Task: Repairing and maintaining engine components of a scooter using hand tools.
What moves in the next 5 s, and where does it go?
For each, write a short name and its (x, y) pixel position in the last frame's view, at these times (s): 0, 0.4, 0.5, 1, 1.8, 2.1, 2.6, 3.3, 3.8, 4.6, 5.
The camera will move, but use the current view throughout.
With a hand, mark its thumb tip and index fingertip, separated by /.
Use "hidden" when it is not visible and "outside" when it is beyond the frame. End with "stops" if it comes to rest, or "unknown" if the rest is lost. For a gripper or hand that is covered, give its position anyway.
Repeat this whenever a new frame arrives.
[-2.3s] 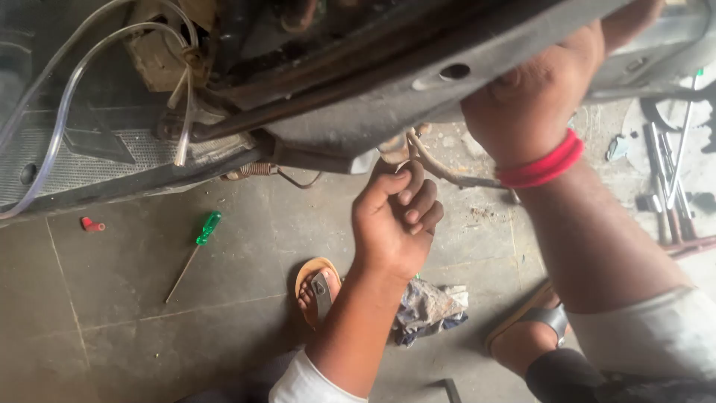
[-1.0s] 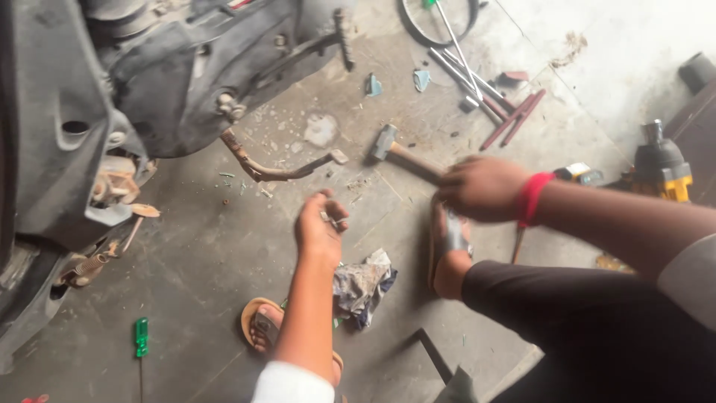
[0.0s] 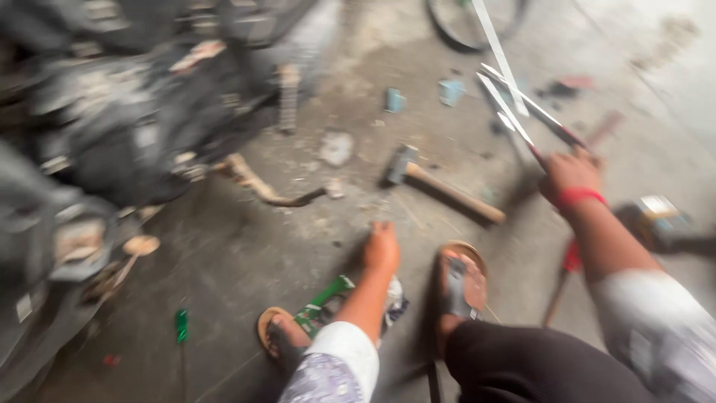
red T-handle socket wrench: (533, 148) (565, 211) (541, 219) (317, 165) (304, 124) (331, 116) (324, 120) (277, 164) (309, 138) (301, 158) (282, 171)
left hand: (386, 236)/(389, 229) (388, 236)/(379, 224) (362, 213)/(362, 215) (221, 157)/(227, 148) (228, 109)/(246, 126) (214, 103)/(241, 135) (198, 107)/(235, 137) (234, 119)/(240, 167) (225, 114)/(230, 147) (232, 133)/(237, 165) (231, 136)/(232, 170)
right hand: (547, 177)/(549, 169) (593, 221)/(582, 231) (595, 253)/(566, 254) (267, 290)/(275, 249) (248, 248)/(242, 224) (349, 217)/(343, 184) (303, 294)/(317, 284) (168, 364)/(76, 361) (297, 220)/(308, 241) (285, 275)/(313, 270) (213, 328)/(222, 326)

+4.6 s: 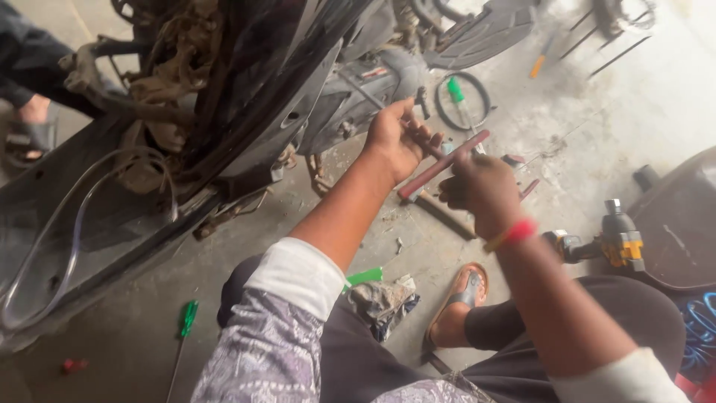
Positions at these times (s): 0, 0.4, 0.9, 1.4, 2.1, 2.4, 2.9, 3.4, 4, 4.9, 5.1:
red T-handle socket wrench: (414, 137) (413, 136) (406, 133) (415, 141) (388, 134) (389, 128) (396, 123) (404, 121) (403, 127) (448, 130) (447, 132)
left hand: (406, 101)/(406, 119) (409, 102)/(406, 120) (403, 99)/(403, 115) (397, 104)/(398, 119) (380, 103)/(388, 117) (379, 108)/(393, 118) (381, 109)/(389, 114) (384, 98)/(397, 107) (371, 99)/(376, 101) (420, 102)/(422, 100) (421, 102)/(424, 97)
right hand: (449, 171)/(465, 169) (441, 172)/(468, 155) (452, 149)/(434, 169) (437, 178)/(464, 158) (446, 177)/(450, 158) (407, 157)/(410, 144) (420, 154)/(435, 155) (422, 152)/(440, 136) (420, 141)/(435, 152) (464, 150)/(471, 142) (459, 157)/(467, 146)

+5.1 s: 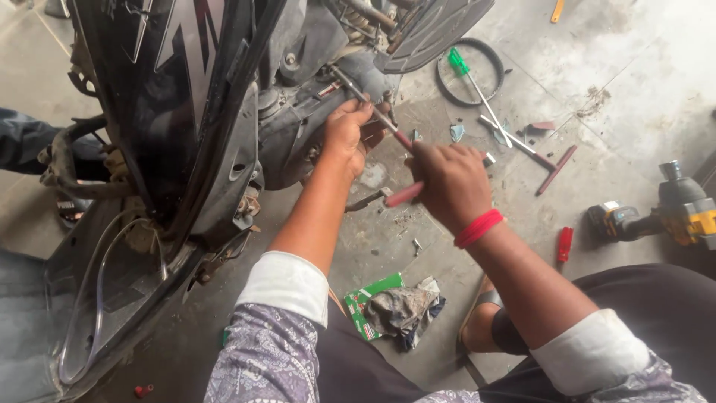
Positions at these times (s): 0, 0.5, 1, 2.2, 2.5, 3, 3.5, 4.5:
red T-handle socket wrench: (397, 134) (426, 106) (418, 92) (421, 110) (420, 116) (408, 113) (405, 124) (403, 107)
left hand: (368, 105)/(371, 98) (419, 87)/(440, 99) (383, 54)/(414, 79) (388, 74)/(423, 102) (376, 71)/(411, 98) (390, 88)/(402, 98) (371, 87)/(374, 92) (359, 77)/(366, 77)
right hand: (407, 164)/(414, 150) (461, 133)/(469, 107) (485, 119)/(497, 121) (493, 141)/(480, 149) (488, 139)/(500, 131) (426, 128)/(439, 130) (414, 149)/(420, 135) (423, 131)/(430, 118)

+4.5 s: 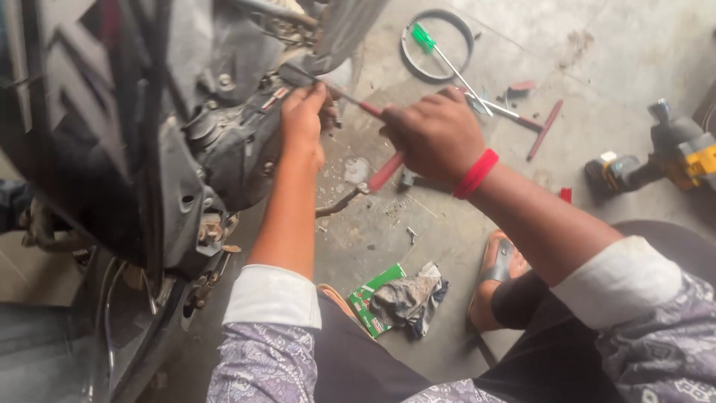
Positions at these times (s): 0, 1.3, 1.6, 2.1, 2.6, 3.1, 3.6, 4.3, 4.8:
red T-handle socket wrench: (367, 107) (422, 92) (416, 89) (416, 94) (432, 74) (417, 92) (407, 93) (425, 104) (424, 106)
left hand: (323, 84)/(331, 83) (389, 62)/(397, 70) (380, 63)/(387, 69) (394, 61)/(392, 65) (403, 56)/(410, 59) (399, 60)/(411, 54) (377, 74)/(387, 73) (385, 85)/(388, 79) (396, 89)/(389, 82)
right hand: (384, 131)/(389, 117) (461, 89)/(466, 89) (486, 86)/(486, 96) (435, 119)/(448, 82) (476, 83)/(475, 97) (440, 134)/(421, 101) (425, 110)/(425, 97) (441, 122)/(441, 111) (445, 114)/(440, 109)

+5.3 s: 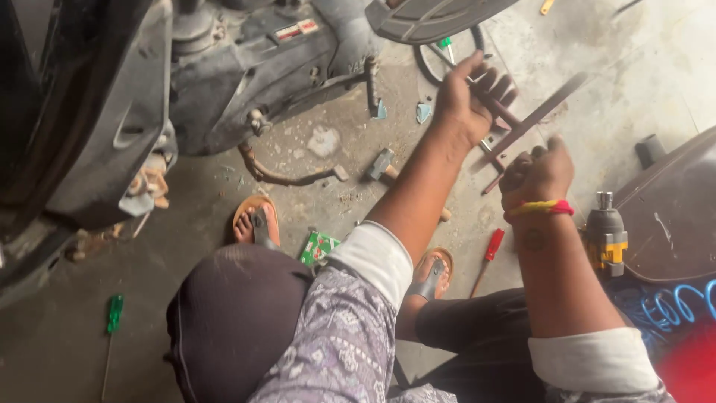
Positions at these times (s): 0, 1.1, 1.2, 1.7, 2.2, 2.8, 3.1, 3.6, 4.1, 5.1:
red T-handle socket wrench: (492, 105) (499, 111) (500, 110) (498, 113) (488, 109) (476, 112) (481, 119) (442, 141) (414, 144) (445, 131)
left hand: (478, 60)/(483, 71) (480, 60)/(481, 71) (480, 59)/(481, 71) (477, 58)/(477, 73) (474, 63)/(477, 75) (380, 88)/(384, 80) (367, 97)/(374, 85) (351, 74)/(363, 67) (357, 71)/(363, 66) (433, 99)/(439, 107)
right hand: (552, 140)/(539, 154) (569, 134)/(552, 146) (559, 137)/(551, 138) (525, 132)/(544, 127) (494, 123)/(501, 120) (498, 125)/(496, 143) (500, 139)/(490, 145) (455, 162)/(447, 178) (452, 159)/(445, 174) (495, 166)/(481, 177)

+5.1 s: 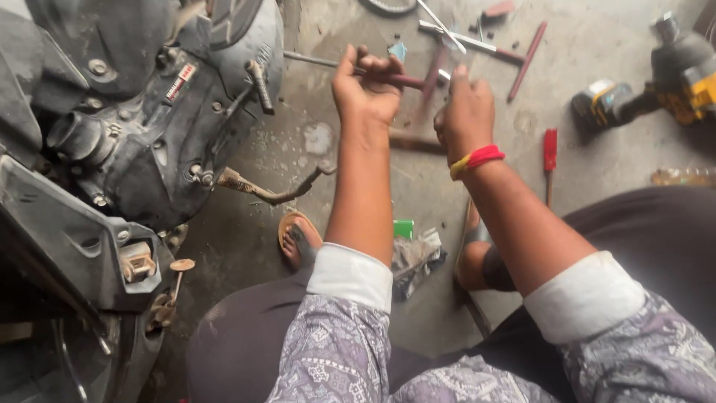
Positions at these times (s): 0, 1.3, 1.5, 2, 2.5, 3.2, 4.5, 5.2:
red T-handle socket wrench: (386, 77) (386, 87) (387, 89) (385, 73) (383, 81) (378, 84) (378, 95) (345, 144)
left hand: (351, 55)/(362, 59) (356, 57)/(368, 64) (351, 57)/(364, 62) (344, 50)/(360, 56) (340, 53)/(357, 58) (337, 67)/(347, 58) (292, 77)/(293, 69) (261, 98)/(264, 92)
right hand: (461, 77)/(455, 98) (447, 81)/(463, 83) (442, 87)/(453, 76) (446, 79)/(447, 89) (450, 88)/(436, 99) (417, 97)/(426, 84) (390, 113)/(406, 111) (379, 159)/(389, 152)

